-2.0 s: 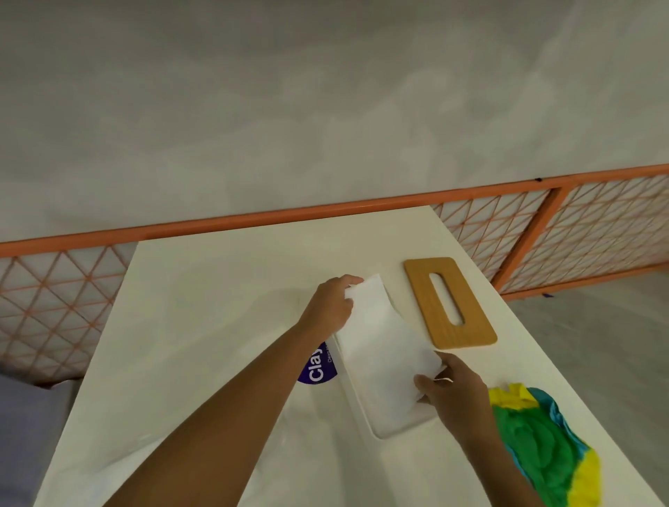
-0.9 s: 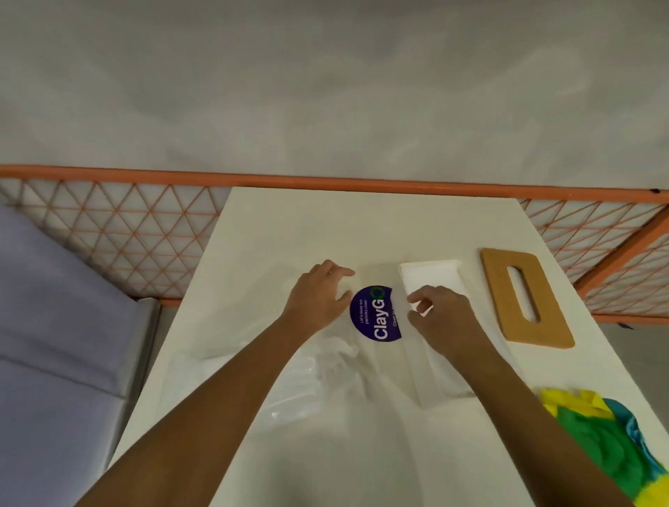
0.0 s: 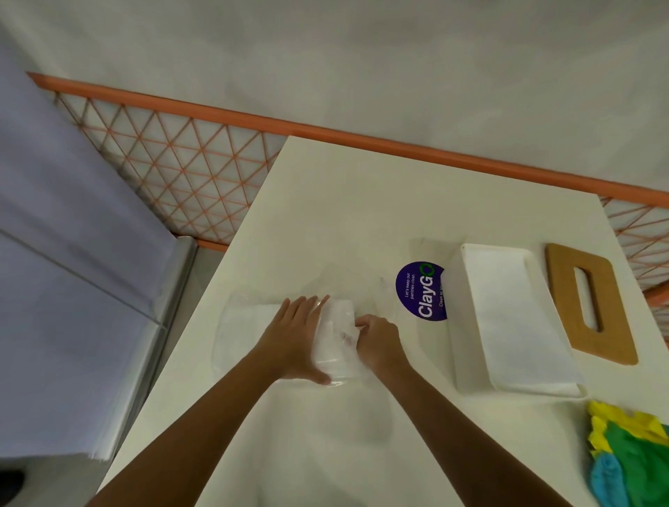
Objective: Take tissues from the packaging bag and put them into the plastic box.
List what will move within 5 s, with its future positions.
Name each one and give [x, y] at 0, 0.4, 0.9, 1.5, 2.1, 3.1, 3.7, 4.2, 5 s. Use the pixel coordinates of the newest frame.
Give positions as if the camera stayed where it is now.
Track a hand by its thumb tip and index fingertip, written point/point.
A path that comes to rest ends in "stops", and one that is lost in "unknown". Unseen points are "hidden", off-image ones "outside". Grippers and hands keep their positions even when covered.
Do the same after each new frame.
clear plastic tissue bag: [298, 340] [296, 337] [299, 333] [305, 331] [303, 341] [308, 331] stops
white folded tissue: hidden [308, 330] [325, 324] [351, 323] [396, 309] [563, 286] [539, 321] [517, 323] [526, 338]
left hand: [338, 382]/[326, 295] [339, 377]/[327, 295] [335, 371]/[325, 289] [333, 366]/[324, 284] [336, 378]/[321, 285] [503, 271]/[497, 276] [497, 284]/[481, 288] [475, 300]/[463, 256] [355, 291]/[335, 260]
right hand: [358, 327]/[356, 319] [347, 328]/[348, 319] [364, 314]/[367, 312] [377, 302]/[372, 297] [428, 290]/[423, 274] [571, 309]/[584, 290] [557, 333]/[562, 319] [539, 336]/[546, 321] [417, 307]/[406, 299]

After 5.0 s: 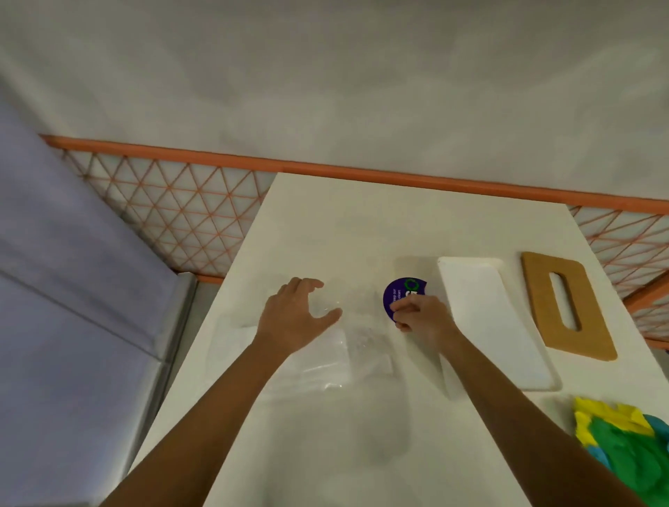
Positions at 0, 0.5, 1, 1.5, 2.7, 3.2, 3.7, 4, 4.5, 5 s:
clear plastic tissue bag: [303, 361] [291, 353] [288, 351] [288, 351] [294, 355] stops
white folded tissue: hidden [299, 350] [295, 349] [297, 345] [349, 338] [457, 318] [514, 308] [502, 312] [502, 323] [488, 324]
left hand: [340, 306]/[322, 279] [318, 394]/[298, 313] [320, 388]/[301, 313] [319, 389]/[299, 313] [318, 388]/[298, 313] [369, 298]/[342, 274] [456, 275]/[439, 266] [444, 254]/[457, 241] [472, 254]/[490, 246] [466, 276]/[469, 253]
right hand: [401, 319]/[391, 312] [356, 340]/[349, 349] [340, 341]/[344, 332] [331, 341]/[336, 353] [373, 325]/[375, 318] [494, 293]/[496, 283] [545, 305]/[548, 290] [545, 313]/[544, 301] [513, 322]/[522, 302] [490, 333]/[486, 317]

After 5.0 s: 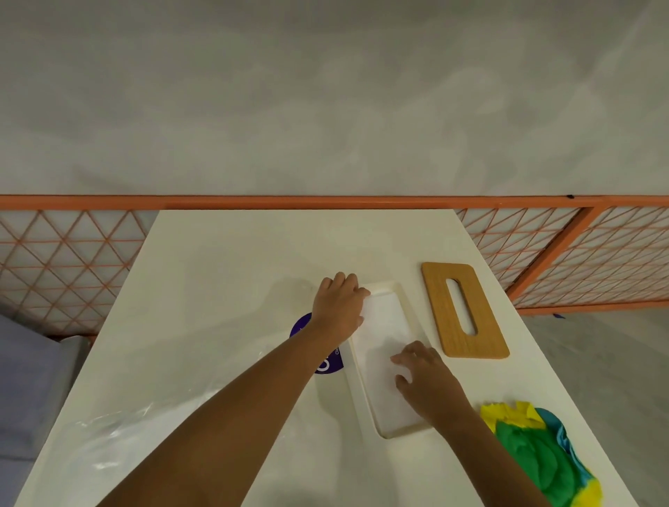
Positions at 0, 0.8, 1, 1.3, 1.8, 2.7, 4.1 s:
clear plastic tissue bag: [141, 439] [141, 439] [148, 487] [141, 483] [145, 478] [148, 474] outside
white folded tissue: [389, 358] [382, 381] stops
white folded tissue: hidden hidden hidden hidden [189, 444] [209, 433] [301, 382]
left hand: [365, 307]/[366, 281] [210, 376]/[209, 349] [200, 433]/[180, 382] outside/[181, 398] [215, 493]/[187, 396] [208, 490]/[179, 394] [223, 447]/[186, 371]
right hand: [393, 366]/[389, 346] [290, 387]/[281, 381] [279, 407]/[269, 401] [244, 418]/[247, 419] [233, 424]/[244, 398] [264, 401]/[257, 409] [331, 347]/[331, 329]

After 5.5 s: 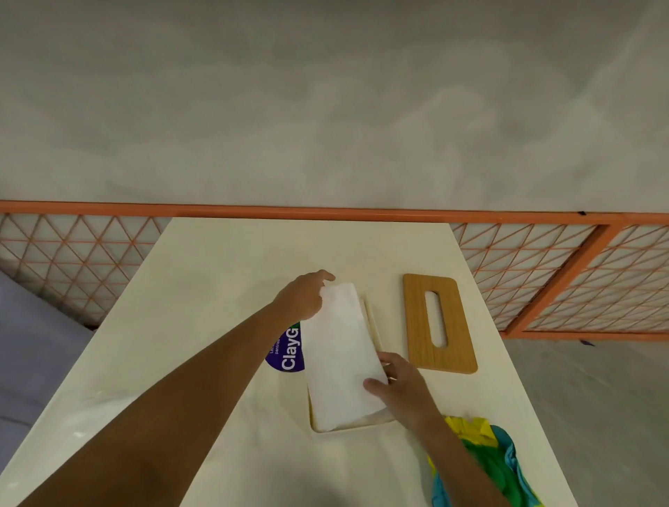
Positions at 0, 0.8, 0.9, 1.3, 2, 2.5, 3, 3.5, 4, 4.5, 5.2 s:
clear plastic tissue bag: [104, 423] [104, 423] [104, 423] [104, 423] [113, 440] [118, 440] [121, 438] [125, 444] [116, 452] [125, 437] [125, 437]
white folded tissue: hidden hidden hidden hidden [152, 425] [152, 426] [179, 417] [192, 411] [216, 394] [299, 340] [345, 344]
left hand: [317, 292]/[331, 274] [298, 313]/[299, 291] [279, 316]/[280, 293] [172, 379]/[176, 350] [171, 458]/[150, 389] [174, 456]/[152, 390] [171, 457]/[150, 388] [165, 463]/[148, 395] [169, 439]/[147, 381] [242, 351]/[233, 329] [300, 324]/[289, 292]
right hand: [364, 381]/[369, 354] [356, 361]/[355, 345] [330, 359]/[328, 345] [239, 399]/[235, 390] [205, 412]/[197, 430] [196, 414]/[185, 427] [220, 394]/[223, 388] [224, 393]/[232, 377] [243, 377]/[249, 362] [333, 315]/[334, 296] [366, 346]/[376, 333]

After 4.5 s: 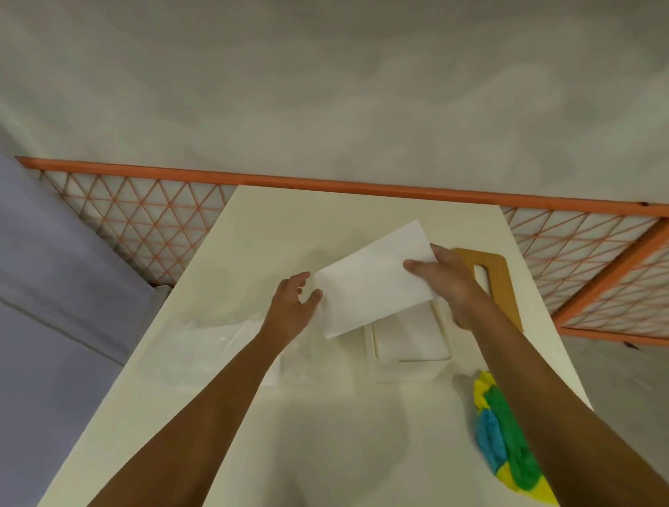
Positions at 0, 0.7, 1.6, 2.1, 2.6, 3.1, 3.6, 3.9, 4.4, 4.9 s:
clear plastic tissue bag: [214, 353] [214, 353] [214, 353] [214, 353] [214, 353] [229, 349] [234, 348] [232, 346] [233, 351] [232, 358]
white folded tissue: [374, 279] [409, 292] [402, 310] stops
left hand: [320, 289]/[309, 273] [367, 273]/[356, 247] [389, 250]/[409, 244] [384, 261]/[391, 244] [301, 298]/[302, 277] [251, 381]/[244, 315] [256, 392]/[247, 322] [260, 388]/[245, 324] [261, 384]/[245, 320] [260, 399]/[247, 328]
right hand: [407, 259]/[405, 246] [430, 293]/[440, 282] [430, 319]/[422, 311] [426, 315]/[427, 293] [348, 312]/[345, 300] [303, 345]/[288, 346] [277, 348]/[279, 344] [279, 340]/[282, 333] [277, 334]/[272, 329] [278, 339]/[286, 337]

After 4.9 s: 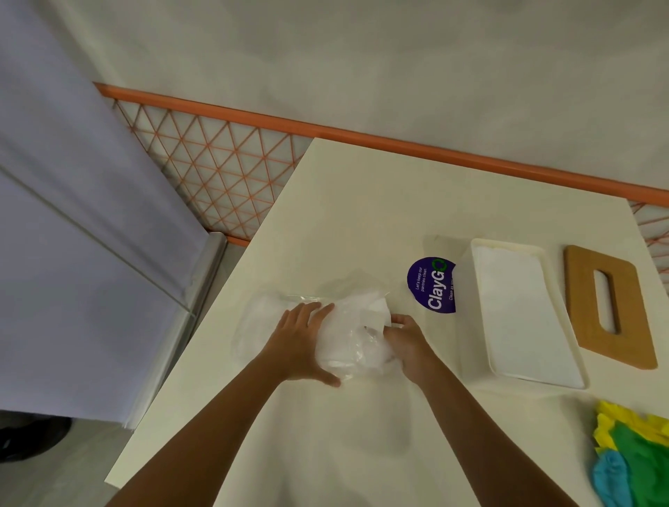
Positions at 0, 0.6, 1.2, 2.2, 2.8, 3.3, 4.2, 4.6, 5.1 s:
clear plastic tissue bag: [316, 335] [319, 339] [330, 343] [348, 337] [348, 337] [348, 337] [348, 337] [329, 342] [317, 337]
white folded tissue: [337, 329] [358, 333] [422, 322] [566, 299] [542, 301] [527, 313] stops
left hand: [343, 384]/[328, 302] [339, 380]/[328, 301] [360, 364]/[331, 284] [480, 258]/[479, 231] [505, 233]/[518, 222] [503, 256]/[514, 234] [370, 287]/[368, 263] [346, 371]/[317, 298] [331, 370]/[318, 298]
right hand: [366, 322]/[376, 321] [381, 330]/[377, 316] [459, 309]/[454, 292] [612, 299]/[611, 287] [573, 334]/[575, 310] [561, 343]/[558, 315] [434, 322]/[427, 310] [392, 343]/[379, 341] [370, 336]/[367, 330]

